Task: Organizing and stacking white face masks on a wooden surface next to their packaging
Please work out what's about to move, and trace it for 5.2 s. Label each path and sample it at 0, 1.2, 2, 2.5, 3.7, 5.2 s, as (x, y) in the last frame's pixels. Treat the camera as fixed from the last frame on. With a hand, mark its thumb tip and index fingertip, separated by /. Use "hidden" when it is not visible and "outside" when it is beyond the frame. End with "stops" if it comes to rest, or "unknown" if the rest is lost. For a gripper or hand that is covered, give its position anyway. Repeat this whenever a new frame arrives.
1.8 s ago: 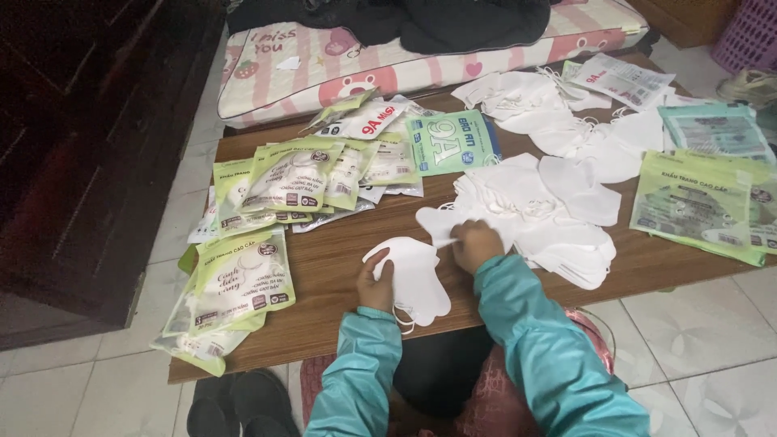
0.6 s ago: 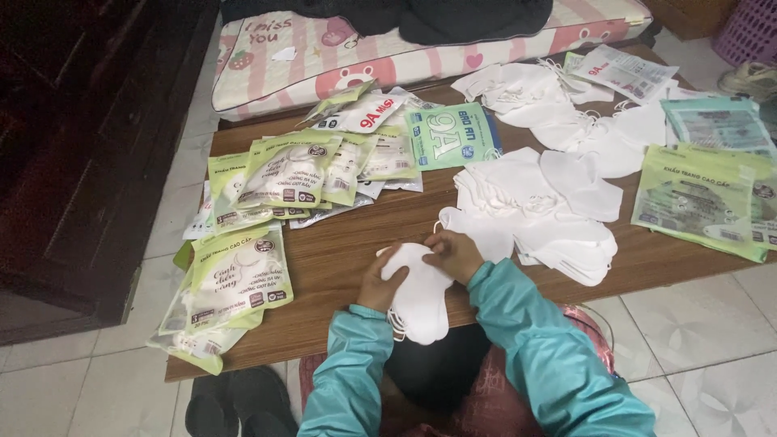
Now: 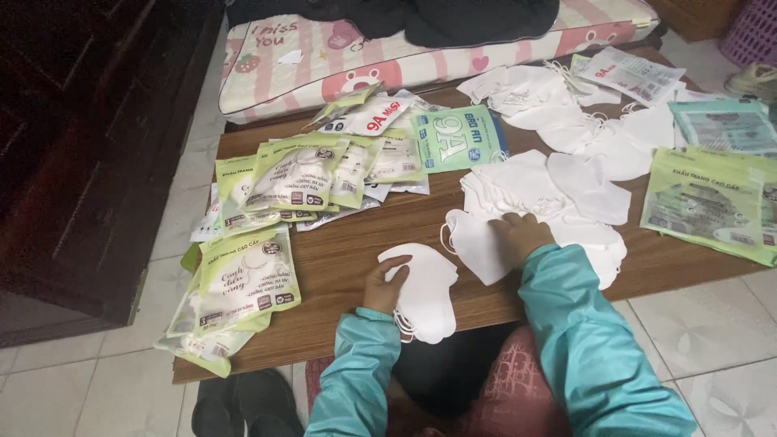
white face mask: (481, 245) (485, 222) (518, 231) hidden hidden hidden
bunch of white face masks: (590, 246) (590, 246) (590, 246) (588, 236) (508, 238) (521, 242)
left hand: (408, 269)/(408, 259) (403, 266)/(404, 256) (404, 268)/(387, 245) (404, 269)/(400, 253) (413, 267)/(412, 255) (408, 264)/(411, 255)
right hand: (508, 247)/(492, 223) (504, 209)/(506, 198) (512, 244)/(507, 220) (564, 251)/(550, 221) (523, 235)/(536, 221) (528, 227)/(547, 203)

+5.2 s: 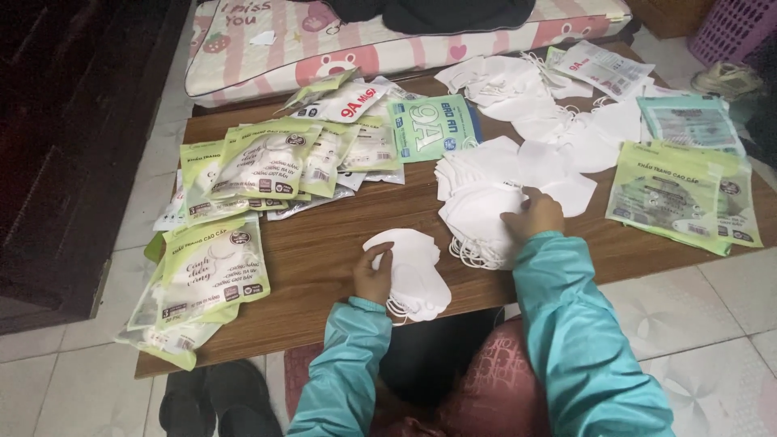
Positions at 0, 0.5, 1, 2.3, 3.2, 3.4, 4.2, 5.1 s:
white face mask: (483, 216) (476, 216) (416, 265) hidden hidden hidden hidden hidden
white face mask: hidden hidden (502, 219) (418, 259) (420, 262) hidden hidden hidden
white face mask: hidden hidden hidden (499, 217) (482, 215) (450, 234) (421, 259) hidden
white face mask: hidden hidden hidden hidden hidden hidden (478, 219) (427, 240)
right hand: (506, 215)/(525, 191) (493, 201)/(505, 195) (451, 230)/(453, 216) (435, 232)/(437, 223) (495, 191)/(504, 183) (458, 210)/(466, 203) (488, 214)/(502, 190) (439, 218)/(447, 210)

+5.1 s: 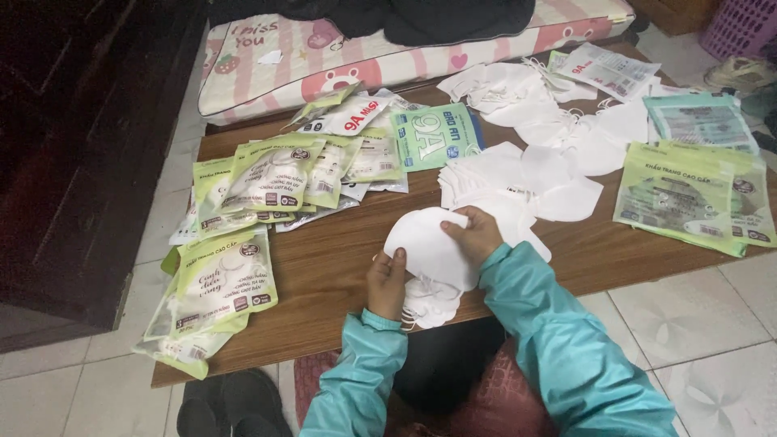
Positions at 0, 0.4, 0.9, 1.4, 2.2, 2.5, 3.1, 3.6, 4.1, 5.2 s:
white face mask: (432, 246) (421, 258) (421, 263) (421, 264) hidden hidden hidden hidden hidden hidden
white face mask: (505, 218) (505, 218) (482, 225) (481, 225) (426, 258) (423, 262) (423, 262) hidden hidden hidden
white face mask: hidden hidden hidden hidden (502, 221) (474, 226) (481, 221) (423, 261) stops
white face mask: hidden hidden hidden hidden hidden hidden hidden (499, 219) (487, 230) (450, 226)
right hand: (443, 223)/(451, 216) (472, 210)/(479, 193) (493, 224)/(506, 201) (495, 222)/(507, 201) (435, 240)/(440, 234) (482, 222)/(488, 204) (495, 199)/(498, 191) (443, 238)/(444, 232) (503, 223)/(515, 206) (467, 207)/(470, 198)

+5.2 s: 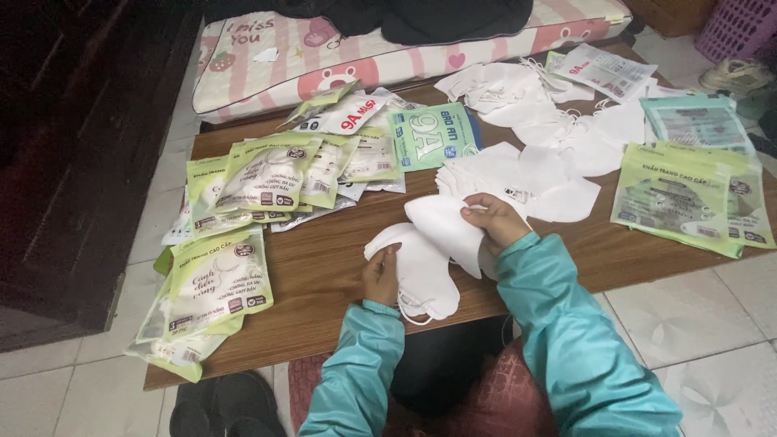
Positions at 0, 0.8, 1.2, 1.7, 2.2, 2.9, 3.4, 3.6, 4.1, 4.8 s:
white face mask: (449, 227) (423, 264) (432, 235) (422, 270) (426, 273) hidden hidden hidden hidden hidden
white face mask: hidden (498, 216) (498, 216) (498, 216) (485, 229) (424, 265) (427, 274) (427, 274) (427, 274) hidden
white face mask: hidden hidden hidden hidden hidden (498, 218) (478, 228) (479, 228) (479, 231) (422, 275)
left hand: (389, 250)/(399, 244) (378, 249)/(394, 249) (384, 248)/(396, 249) (397, 253)/(377, 238) (400, 256)/(399, 244) (393, 252)/(398, 249) (400, 256)/(394, 243) (401, 257)/(393, 240) (401, 258)/(402, 249) (400, 254)/(402, 258)
right hand: (466, 208)/(469, 199) (438, 236)/(440, 227) (458, 205)/(457, 199) (440, 236)/(439, 226) (505, 225)/(516, 211) (434, 242)/(435, 236) (492, 224)/(508, 201) (494, 223)/(507, 201) (493, 218)/(499, 213) (432, 250)/(435, 237)

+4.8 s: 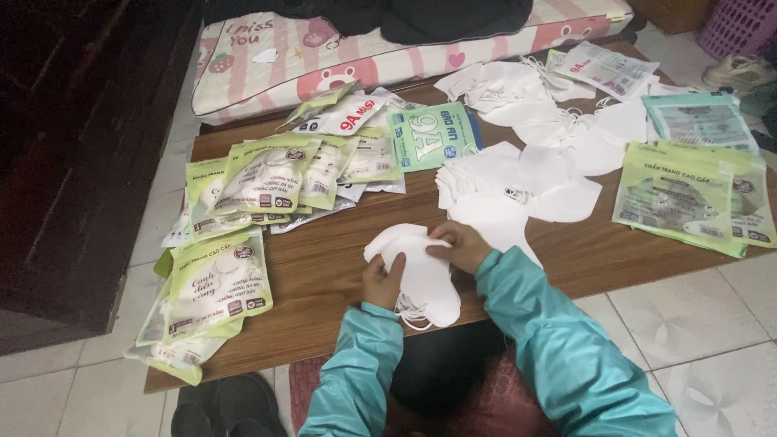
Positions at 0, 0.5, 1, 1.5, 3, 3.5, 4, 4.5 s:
white face mask: (498, 221) (481, 225) (482, 222) (444, 249) (428, 258) (428, 258) (428, 258) hidden
white face mask: hidden hidden hidden hidden (485, 229) (487, 227) (466, 216) (426, 259)
right hand: (433, 250)/(436, 236) (500, 222)/(514, 205) (509, 196)/(504, 189) (468, 214)/(464, 210) (502, 211)/(506, 195) (513, 211)/(517, 199) (490, 191)/(488, 185) (458, 224)/(456, 217)

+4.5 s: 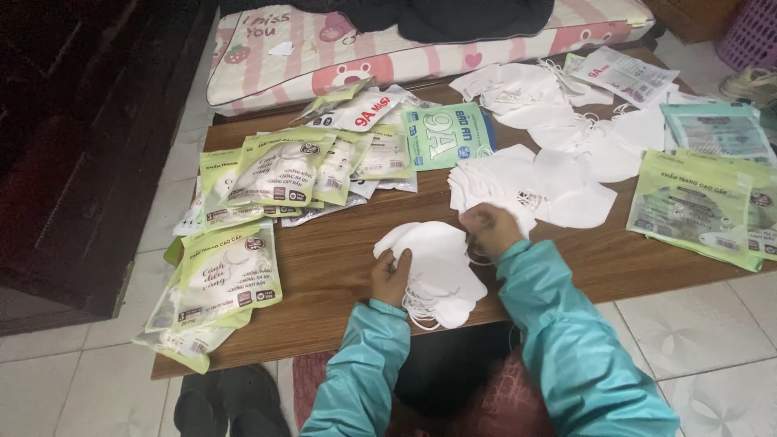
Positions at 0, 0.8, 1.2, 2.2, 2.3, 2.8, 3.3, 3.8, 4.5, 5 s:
white face mask: hidden (496, 232) (474, 220) (440, 260) (440, 260) hidden hidden hidden hidden hidden
white face mask: hidden hidden hidden (490, 235) (493, 229) (444, 256) (436, 259) stops
right hand: (471, 225)/(469, 219) (520, 211)/(525, 200) (501, 196)/(503, 190) (511, 213)/(522, 200) (517, 201)/(522, 196) (460, 220)/(458, 211) (496, 213)/(492, 203) (512, 221)/(509, 211) (487, 223)/(496, 213) (519, 193)/(535, 192)

